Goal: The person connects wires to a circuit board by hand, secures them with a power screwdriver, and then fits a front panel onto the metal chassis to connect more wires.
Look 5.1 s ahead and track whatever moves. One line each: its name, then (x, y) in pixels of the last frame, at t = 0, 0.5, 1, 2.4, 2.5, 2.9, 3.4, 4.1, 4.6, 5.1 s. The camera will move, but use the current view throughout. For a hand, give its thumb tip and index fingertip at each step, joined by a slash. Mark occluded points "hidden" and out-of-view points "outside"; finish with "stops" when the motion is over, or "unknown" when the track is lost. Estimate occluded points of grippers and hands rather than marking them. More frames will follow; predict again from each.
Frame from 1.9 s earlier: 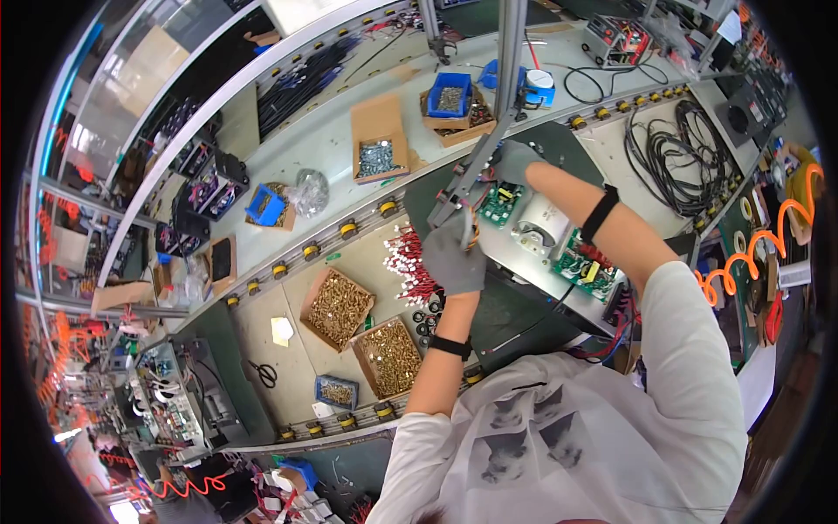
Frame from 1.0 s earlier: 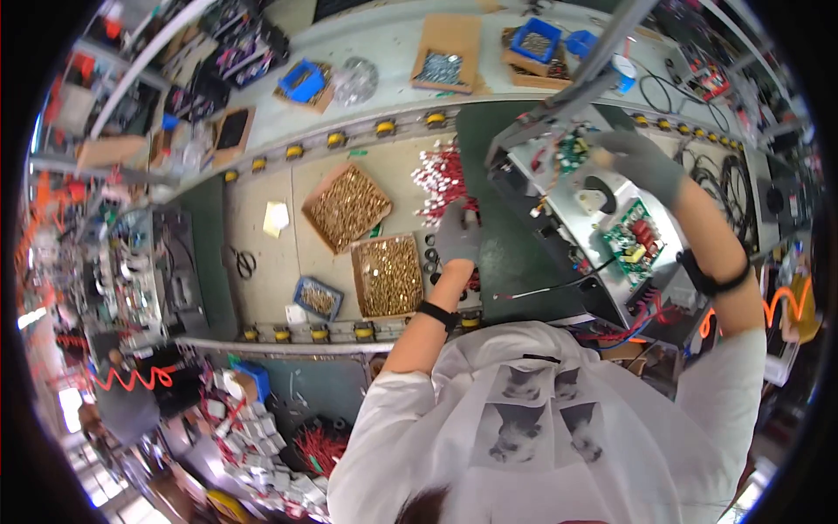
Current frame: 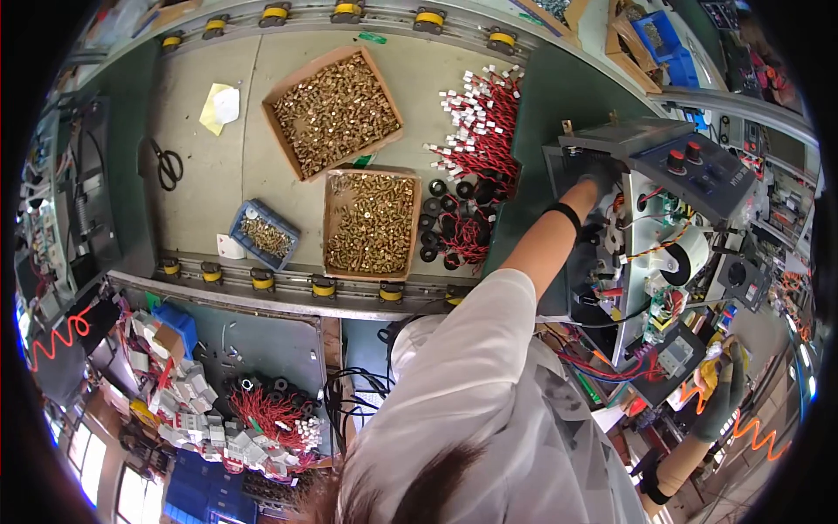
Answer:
black sleeved cable with white connector: (596, 160) (567, 183) (597, 234) (621, 213) (623, 217) (627, 220) (634, 224) (634, 225) (633, 225) (616, 209)
left hand: (616, 174)/(615, 170) (559, 204)/(555, 211) (567, 223)/(578, 235) (611, 206)/(618, 201) (611, 205)/(616, 203) (612, 207)/(621, 206) (627, 210)/(636, 199) (630, 217)/(629, 212) (608, 213)/(617, 211) (595, 210)/(601, 201)
right hand: (731, 364)/(733, 345) (667, 382)/(668, 361) (585, 341)/(581, 329) (646, 212)/(645, 214) (647, 206)/(646, 211) (653, 205)/(650, 220) (651, 207)/(645, 226) (650, 209)/(642, 226) (654, 214)/(649, 219) (649, 214)/(657, 212)

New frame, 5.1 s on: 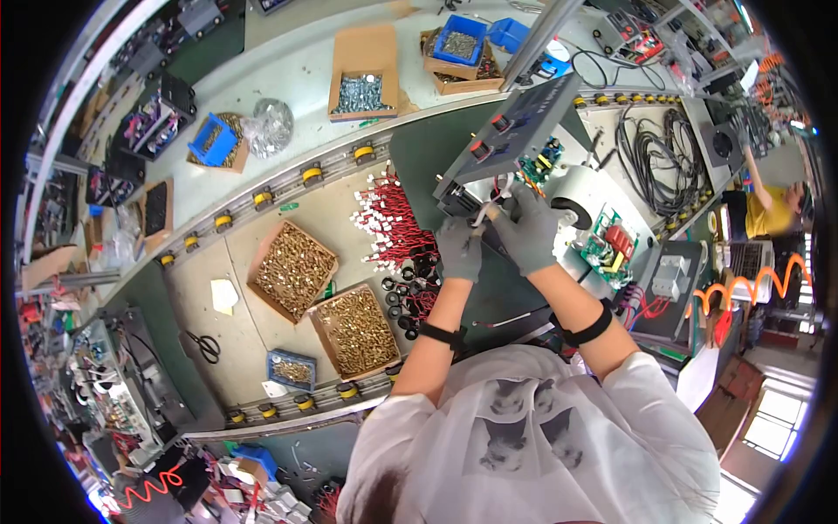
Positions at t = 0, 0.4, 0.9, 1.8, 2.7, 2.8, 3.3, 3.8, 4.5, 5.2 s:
black sleeved cable with white connector: (479, 219) (505, 195) hidden hidden hidden hidden hidden hidden hidden hidden
twisted orange and black wire: hidden hidden hidden (524, 198) (484, 180) stops
left hand: (482, 227)/(482, 218) (493, 225)/(483, 212) (513, 199)/(508, 177) (511, 198)/(506, 156) (508, 177)/(494, 168) (506, 177)/(492, 168) (507, 182)/(496, 167) (503, 179)/(491, 172) (500, 182)/(482, 181) (503, 183)/(487, 177)
right hand: (498, 203)/(509, 193) (539, 187)/(548, 176) (725, 321)/(724, 290) (560, 210)/(550, 194) (532, 164)/(524, 151) (524, 163)/(517, 150) (518, 150)/(527, 158) (512, 152)/(526, 158) (515, 146)/(528, 147) (514, 141)/(525, 144)

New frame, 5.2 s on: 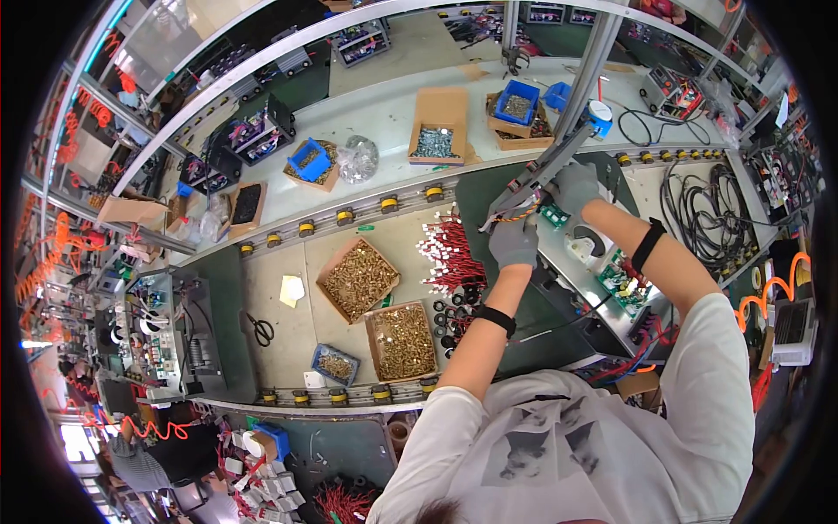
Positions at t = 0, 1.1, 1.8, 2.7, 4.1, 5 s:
black sleeved cable with white connector: hidden hidden (542, 237) (539, 255) (530, 205) (549, 215)
twisted orange and black wire: (520, 215) (533, 202) hidden hidden hidden hidden
left hand: (535, 217)/(525, 213) (527, 215)/(521, 183) (546, 256)/(541, 241) (540, 248)/(535, 254) (521, 203)/(515, 187) (547, 210)/(537, 203)
right hand: (547, 184)/(558, 188) (539, 185)/(555, 173) (556, 226)/(560, 222) (554, 259)/(547, 251) (549, 195)/(553, 190) (556, 203)/(560, 198)

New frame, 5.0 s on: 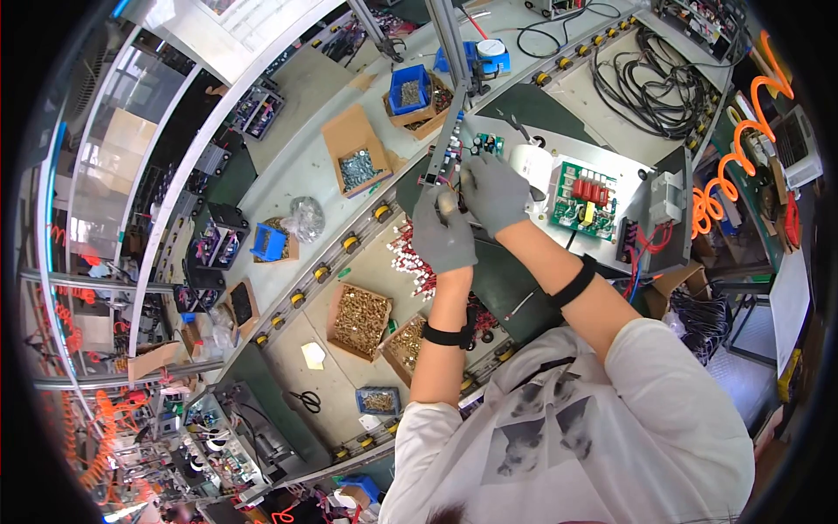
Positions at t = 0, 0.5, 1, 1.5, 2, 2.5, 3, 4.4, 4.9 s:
black sleeved cable with white connector: (460, 194) (446, 188) (446, 191) (445, 191) (443, 183) (452, 181) (459, 196) (452, 184) (454, 180)
left hand: (450, 194)/(441, 191) (438, 194)/(426, 189) (436, 193)/(424, 190) (436, 193)/(423, 192) (436, 175)/(405, 169) (442, 178)/(417, 177) (453, 189)/(447, 189) (432, 175)/(407, 166) (432, 177)/(407, 167)
right hand: (464, 177)/(466, 170) (460, 170)/(462, 161) (456, 167)/(461, 162) (458, 166)/(463, 164) (453, 172)/(458, 162) (458, 177)/(462, 165) (463, 199)/(458, 189) (453, 171)/(460, 172) (453, 162)/(466, 170)

